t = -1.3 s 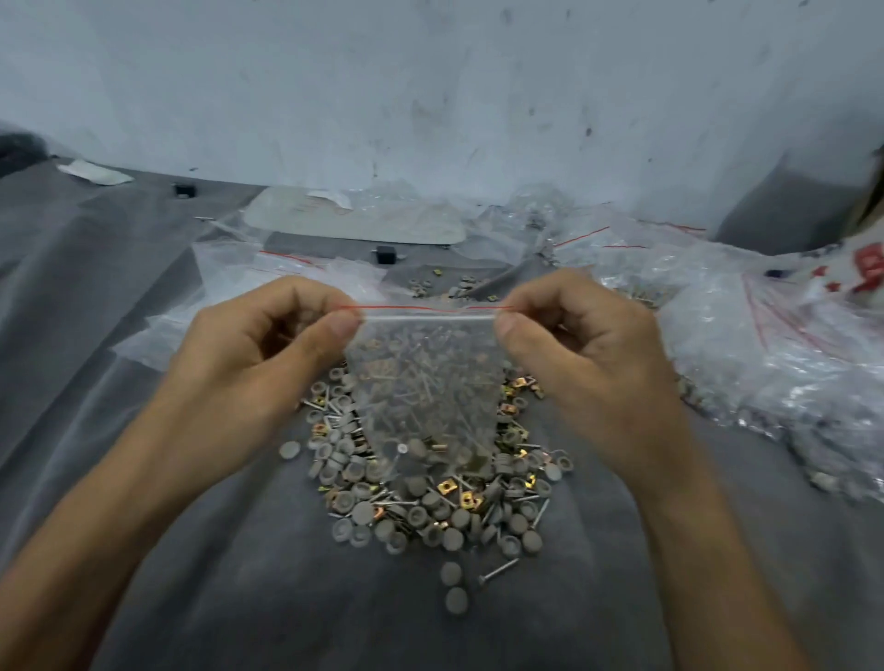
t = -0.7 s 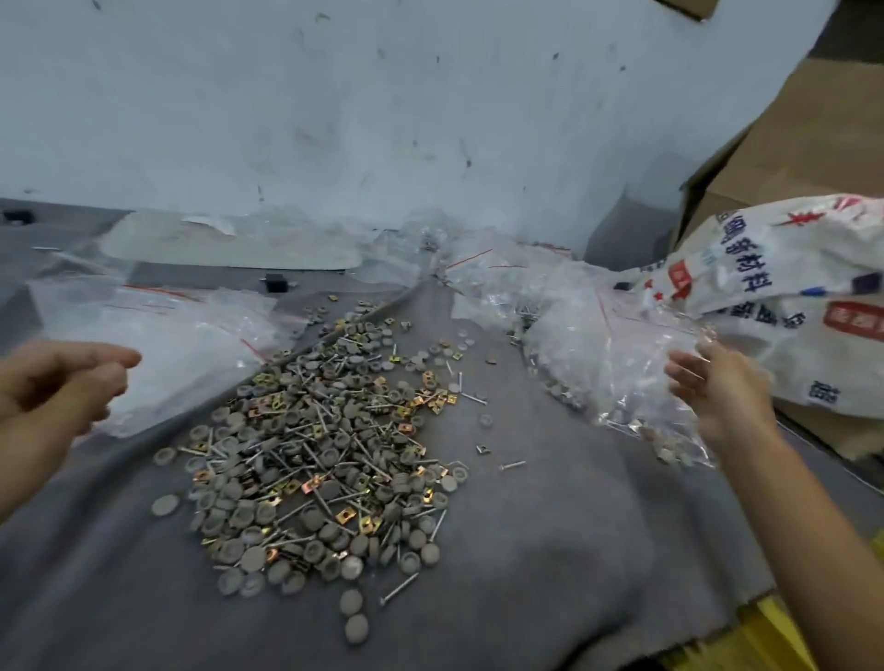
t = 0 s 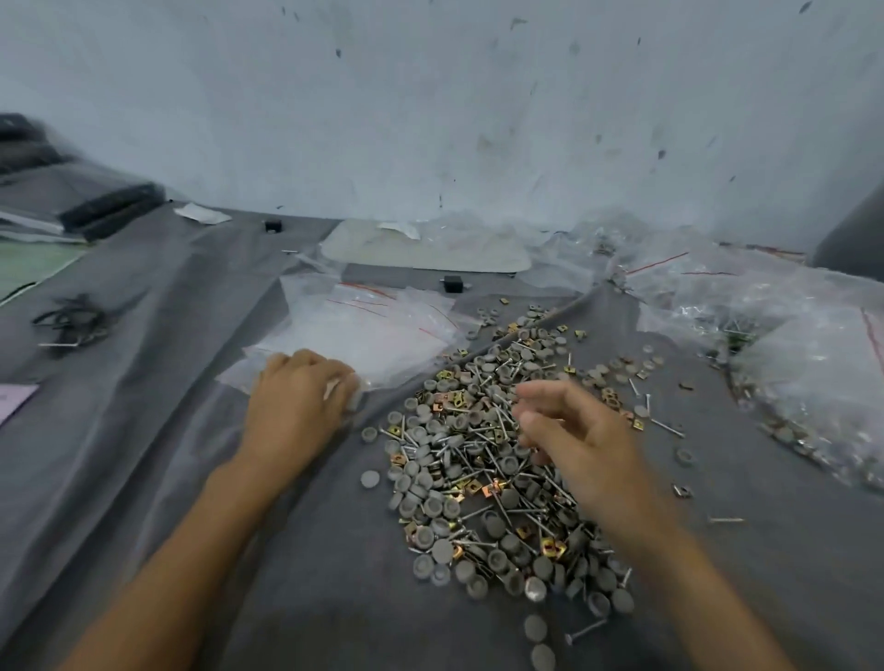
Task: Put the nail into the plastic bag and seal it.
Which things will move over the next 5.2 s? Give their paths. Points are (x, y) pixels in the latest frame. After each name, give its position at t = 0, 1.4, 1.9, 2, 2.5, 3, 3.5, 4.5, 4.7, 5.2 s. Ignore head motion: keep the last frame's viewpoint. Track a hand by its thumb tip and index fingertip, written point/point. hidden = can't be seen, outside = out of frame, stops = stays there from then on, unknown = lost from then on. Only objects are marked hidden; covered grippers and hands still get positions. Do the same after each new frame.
clear zip bag with red seal: (331, 353) (415, 438) (431, 481) (429, 478) (408, 457) (413, 456) (419, 463) stops
left hand: (345, 380)/(346, 380) (356, 381)/(363, 394) (490, 587)/(474, 385) (490, 581)/(474, 400) (461, 537)/(445, 422) (461, 533)/(448, 416) (462, 539)/(452, 419) stops
right hand: (521, 408)/(513, 387) (486, 448)/(483, 447) (455, 500)/(430, 450) (443, 501)/(431, 470) (504, 440)/(488, 436) (483, 459)/(496, 432) (510, 453)/(513, 443) (518, 447)/(518, 444) (496, 453)/(517, 447) (496, 458)/(504, 449)

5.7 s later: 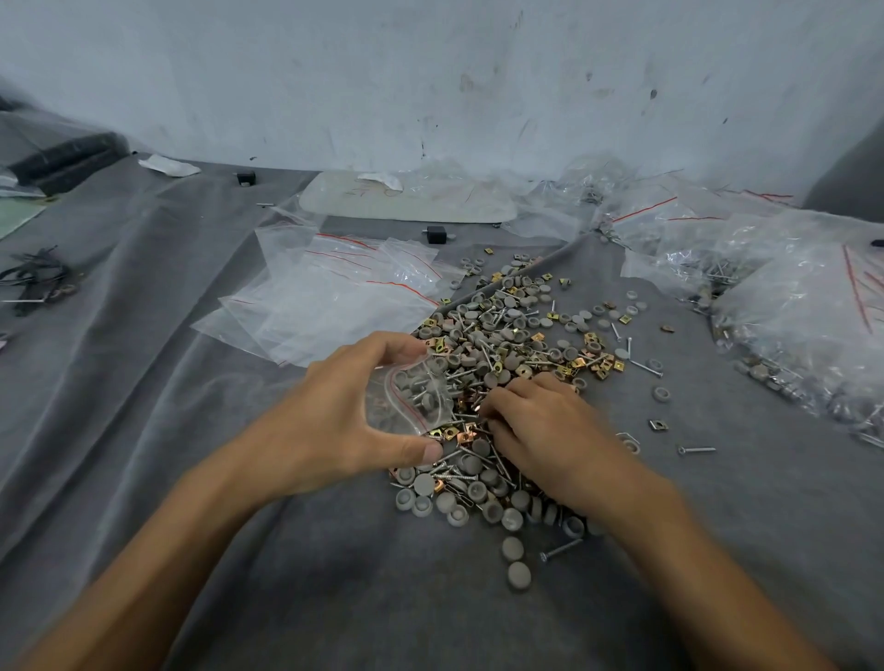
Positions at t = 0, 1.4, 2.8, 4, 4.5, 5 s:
left hand: (440, 460)/(433, 354) (429, 441)/(416, 337) (445, 463)/(433, 356) (442, 460)/(437, 344) stops
right hand: (484, 409)/(478, 402) (434, 397)/(437, 384) (486, 367)/(473, 349) (492, 368)/(481, 358) (494, 441)/(489, 418) (491, 434)/(492, 417)

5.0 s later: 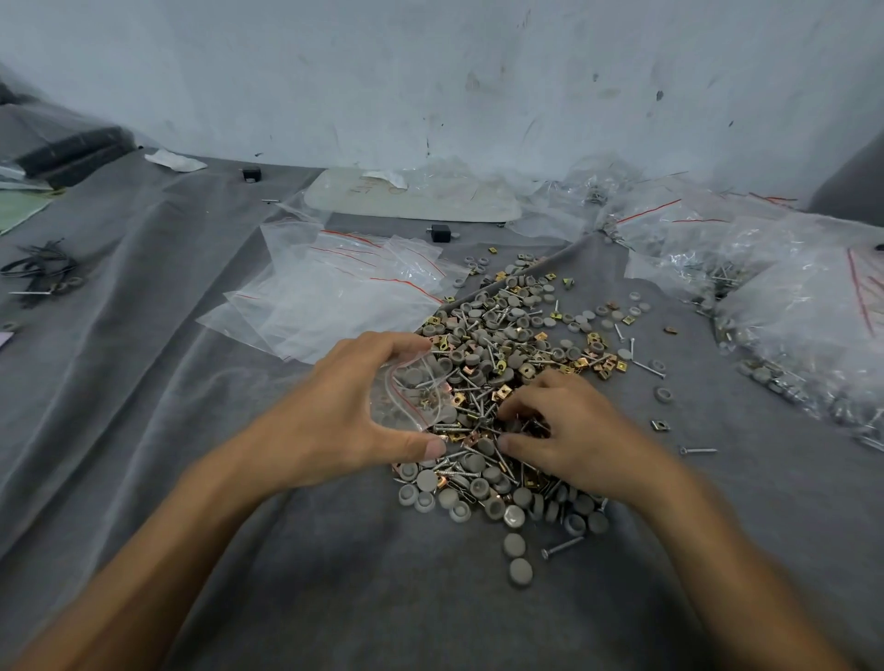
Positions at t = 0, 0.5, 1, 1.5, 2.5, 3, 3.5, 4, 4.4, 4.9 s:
small bunch of nails and fittings: hidden hidden hidden hidden (506, 381) (518, 349) (441, 387) (431, 401) (425, 402) hidden
right hand: (494, 431)/(495, 415) (501, 372)/(500, 368) (483, 395)/(471, 378) (481, 412)/(468, 402) (507, 370)/(510, 395) (519, 343)/(504, 363) (449, 388)/(461, 410) (431, 403)/(437, 415) (425, 411)/(416, 396) (441, 411)/(449, 405)

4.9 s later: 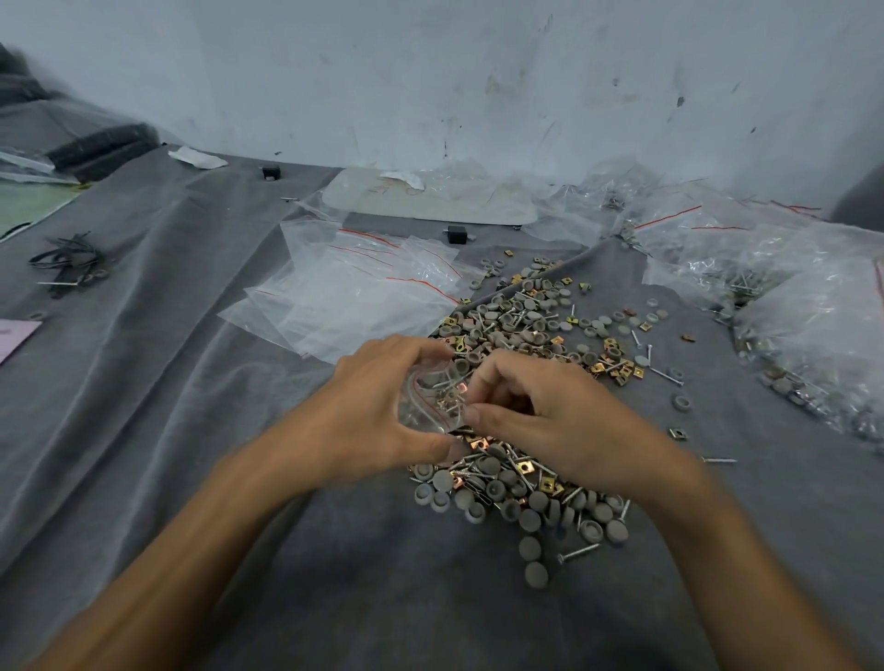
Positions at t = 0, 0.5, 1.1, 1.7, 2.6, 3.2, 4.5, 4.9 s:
clear zip bag with red seal: (425, 397) (423, 401) (436, 416) (406, 400) (426, 410) (410, 407) stops
left hand: (473, 453)/(462, 350) (470, 453)/(461, 349) (434, 407)/(476, 404) (421, 349)/(443, 361) (435, 372)/(456, 381) (424, 353)/(444, 364) (427, 369)/(448, 377) (427, 367)/(447, 379)
right hand: (461, 412)/(469, 405) (470, 420)/(442, 408) (471, 390)/(447, 390) (506, 423)/(513, 427) (481, 359)/(475, 358) (460, 429)/(455, 408) (512, 377)/(508, 374) (493, 394)/(503, 378)

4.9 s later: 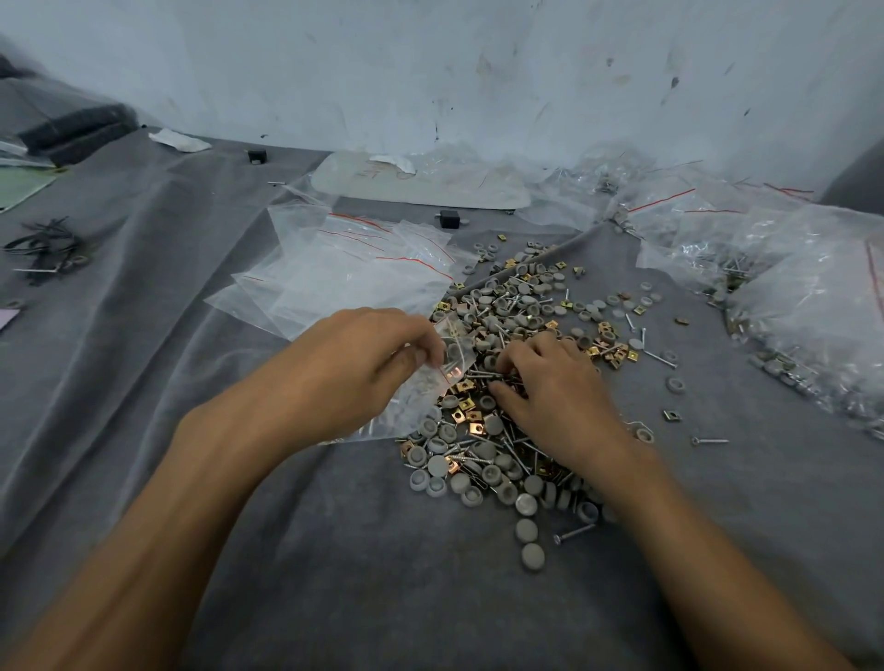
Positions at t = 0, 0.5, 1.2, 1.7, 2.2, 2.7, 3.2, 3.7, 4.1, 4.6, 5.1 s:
clear zip bag with red seal: (409, 392) (405, 394) (406, 394) (371, 372) (378, 375) (395, 391) (422, 401) (418, 406) (395, 390) (398, 391) (400, 396)
left hand: (422, 350)/(442, 363) (421, 350)/(440, 360) (424, 347)/(442, 356) (384, 310)/(405, 326) (390, 312)/(413, 326) (414, 343)/(436, 358) (440, 369)/(460, 385) (437, 369)/(456, 384) (421, 347)/(442, 359) (424, 350)/(444, 363) (427, 353)/(447, 368)
right hand: (488, 379)/(498, 362) (511, 360)/(514, 365) (493, 344)/(483, 333) (447, 406)/(468, 390) (459, 409)/(470, 400) (493, 375)/(504, 376) (515, 332)/(511, 341) (486, 344)/(470, 321) (473, 417)/(461, 404) (474, 430)/(469, 417) (515, 353)/(503, 358)

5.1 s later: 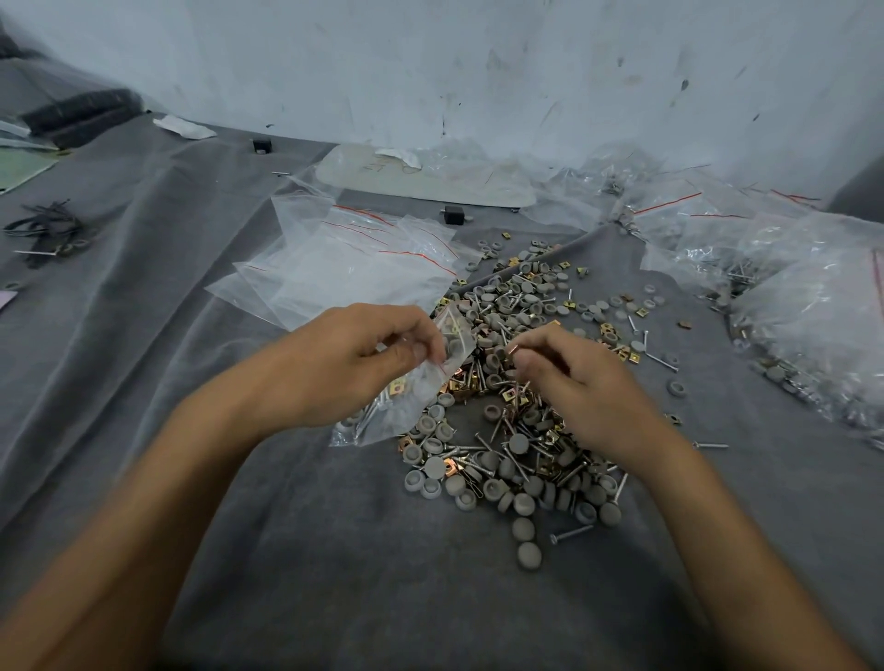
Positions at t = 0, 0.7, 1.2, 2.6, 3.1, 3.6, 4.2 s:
clear zip bag with red seal: (401, 390) (420, 398) (413, 394) (400, 387) stops
left hand: (429, 347)/(449, 364) (441, 364)/(461, 379) (437, 356)/(458, 372) (427, 346)/(445, 361) (425, 346)/(444, 361) (430, 347)/(449, 360) (430, 348)/(450, 366)
right hand: (518, 351)/(505, 356) (488, 331)/(464, 313) (493, 332)/(472, 301) (488, 351)/(478, 348) (512, 341)/(505, 327) (458, 381)/(455, 368) (498, 351)/(454, 342)

